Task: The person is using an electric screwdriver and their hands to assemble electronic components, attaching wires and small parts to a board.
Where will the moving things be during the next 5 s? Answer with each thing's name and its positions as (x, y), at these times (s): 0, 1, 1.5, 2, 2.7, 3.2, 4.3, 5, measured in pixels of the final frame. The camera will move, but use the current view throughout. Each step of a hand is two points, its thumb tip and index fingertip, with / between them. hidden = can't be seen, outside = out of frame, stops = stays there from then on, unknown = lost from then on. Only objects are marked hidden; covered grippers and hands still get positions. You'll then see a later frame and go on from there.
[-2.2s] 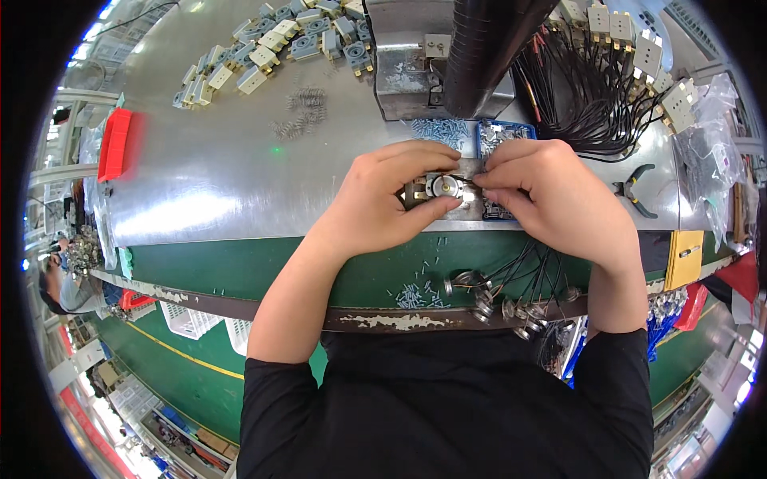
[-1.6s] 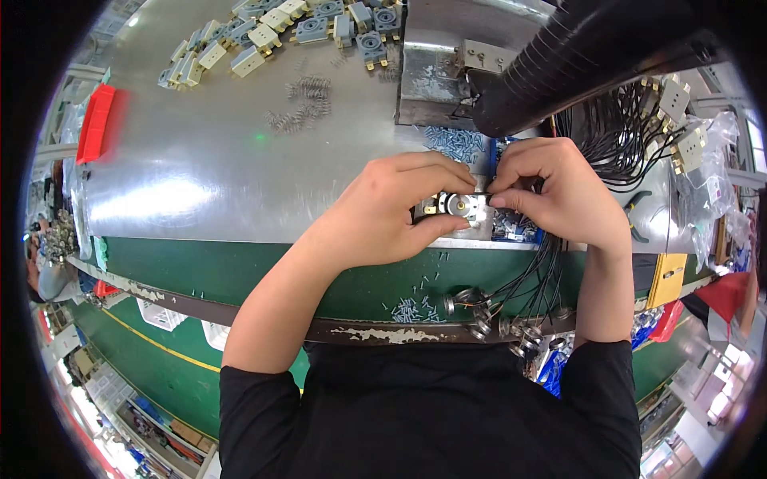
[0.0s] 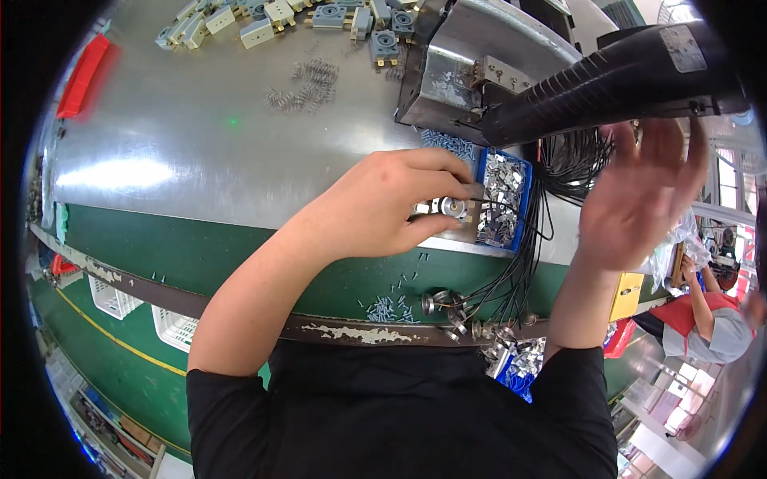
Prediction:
black electric screwdriver: (617, 81) (634, 48) (636, 56) (618, 176) (613, 214) (631, 205) (639, 56) (636, 111)
thermostat assembly with metal disc and wire: (446, 207) (445, 210) (447, 213) (443, 208) (446, 208) (442, 206) (446, 208) (438, 191)
left hand: (442, 226)/(462, 199) (448, 227)/(459, 201) (447, 232)/(462, 201) (441, 225)/(456, 196) (453, 225)/(461, 197) (440, 226)/(458, 199) (446, 228)/(456, 199) (454, 209)/(452, 187)
right hand: (677, 189)/(695, 109) (725, 121)/outside (729, 136)/outside (723, 241)/(624, 56) (693, 312)/(621, 116) (711, 313)/(630, 65) (727, 103)/outside unknown

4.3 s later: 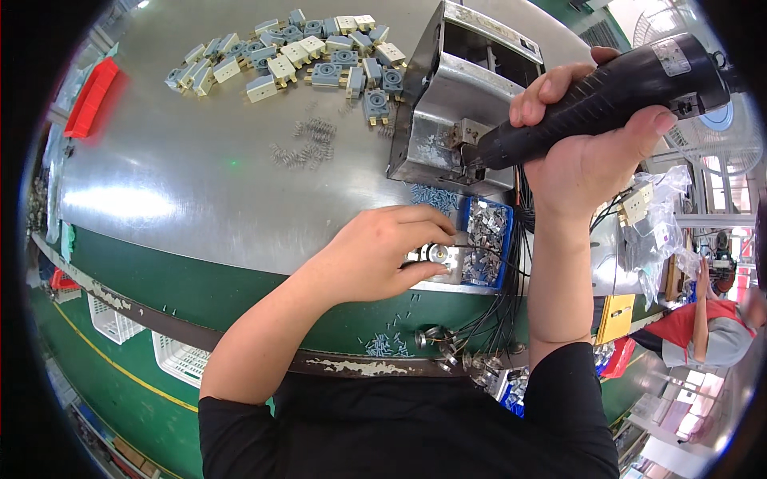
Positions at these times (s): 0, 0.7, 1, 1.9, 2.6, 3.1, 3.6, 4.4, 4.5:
black electric screwdriver: (605, 102) (600, 159) (604, 162) (588, 174) (577, 208) (562, 228) (608, 162) (523, 101) (523, 101)
thermostat assembly with metal disc and wire: (435, 253) (428, 238) (426, 239) (433, 250) (433, 250) (433, 248) (436, 250) (428, 276) (418, 258)
left hand: (435, 271)/(443, 244) (442, 254)/(440, 235) (440, 254)/(437, 238) (441, 270)/(442, 243) (444, 270)/(439, 242) (437, 267)/(444, 235) (441, 268)/(447, 235) (435, 289)/(442, 268) (427, 273)/(426, 247)
right hand: (687, 136)/(585, 44) (709, 217)/(563, 49) (719, 241)/(575, 43) (677, 246)/(535, 72) (642, 309)/(526, 107) (616, 353)/(515, 166) (694, 261)/(577, 53) (469, 298)/(474, 253) (450, 299)/(455, 254)

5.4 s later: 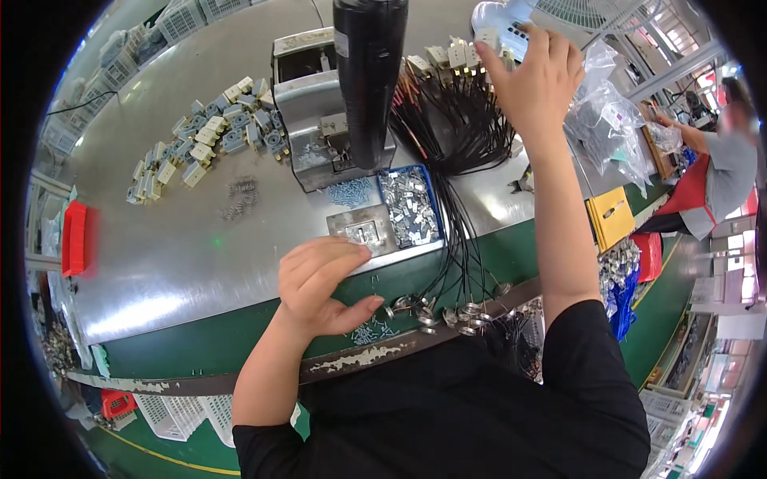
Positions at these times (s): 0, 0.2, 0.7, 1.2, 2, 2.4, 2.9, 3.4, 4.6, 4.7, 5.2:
thermostat assembly with metal disc and wire: (513, 43) (493, 49) stops
round metal disc with black wire: (397, 308) (397, 308) (430, 320) (454, 304) (490, 280) (375, 280) (348, 253) (373, 247) (363, 233) (360, 230) (352, 217)
left hand: (384, 291)/(365, 253) (393, 297)/(382, 270) (430, 335)/(436, 310) (453, 335)/(466, 295) (485, 322)/(480, 276) (406, 290)/(397, 265) (339, 226)/(366, 232) (359, 239)/(389, 220) (343, 231)/(368, 224) (355, 227)/(369, 216) (352, 220)/(362, 209)
right hand: (490, 40)/(521, 34) (497, 95)/(518, 87) (475, 234)/(481, 232) (474, 255)/(470, 235) (517, 209)/(506, 186) (432, 255)/(425, 232) (383, 237)/(374, 228) (393, 241)/(386, 228) (398, 235)/(357, 209) (393, 233)/(360, 211) (387, 216)/(351, 198)

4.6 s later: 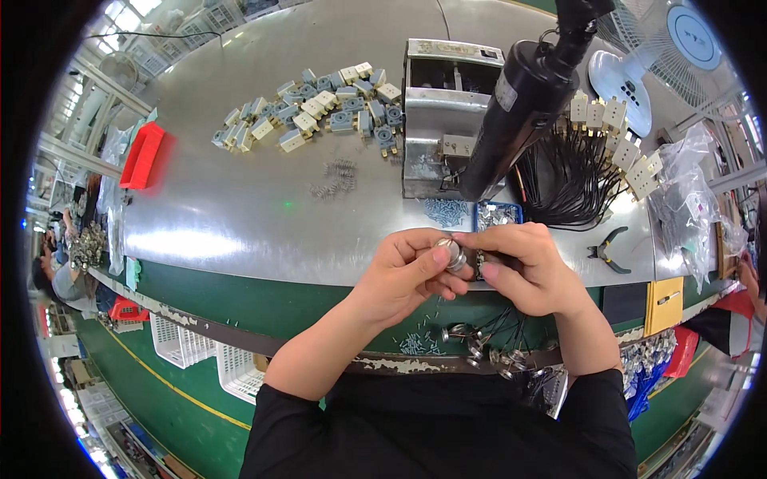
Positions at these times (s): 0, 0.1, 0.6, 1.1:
round metal disc with black wire: (451, 254) (449, 250) (444, 234) (447, 240)
left hand: (436, 248)/(460, 248) (448, 248)/(462, 240) (446, 239)/(456, 230) (448, 238)/(460, 251)
right hand: (487, 270)/(458, 234) (483, 266)/(459, 236) (482, 248)/(453, 220) (481, 249)/(459, 230)

